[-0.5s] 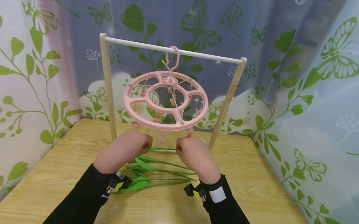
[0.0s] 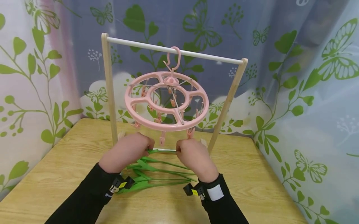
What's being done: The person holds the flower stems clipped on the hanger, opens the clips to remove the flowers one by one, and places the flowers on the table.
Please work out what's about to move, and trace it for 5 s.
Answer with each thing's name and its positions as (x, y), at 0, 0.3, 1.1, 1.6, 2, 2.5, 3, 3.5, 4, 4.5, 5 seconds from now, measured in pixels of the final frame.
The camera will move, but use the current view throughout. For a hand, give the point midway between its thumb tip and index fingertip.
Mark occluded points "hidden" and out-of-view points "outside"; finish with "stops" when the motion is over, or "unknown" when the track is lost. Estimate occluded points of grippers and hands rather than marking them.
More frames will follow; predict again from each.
yellow artificial tulip with green stem: (156, 150) (156, 152) (156, 154) (156, 155) (156, 156) (156, 158) (156, 159) stops
left hand: (150, 152) (150, 152) (149, 151) (148, 153) (149, 155) (148, 155) (147, 156) (147, 158) (147, 160) (146, 162) (147, 164)
right hand: (177, 151) (177, 153) (177, 154) (176, 155) (174, 157) (174, 158) (174, 159) (174, 160) (175, 162) (174, 164) (173, 165)

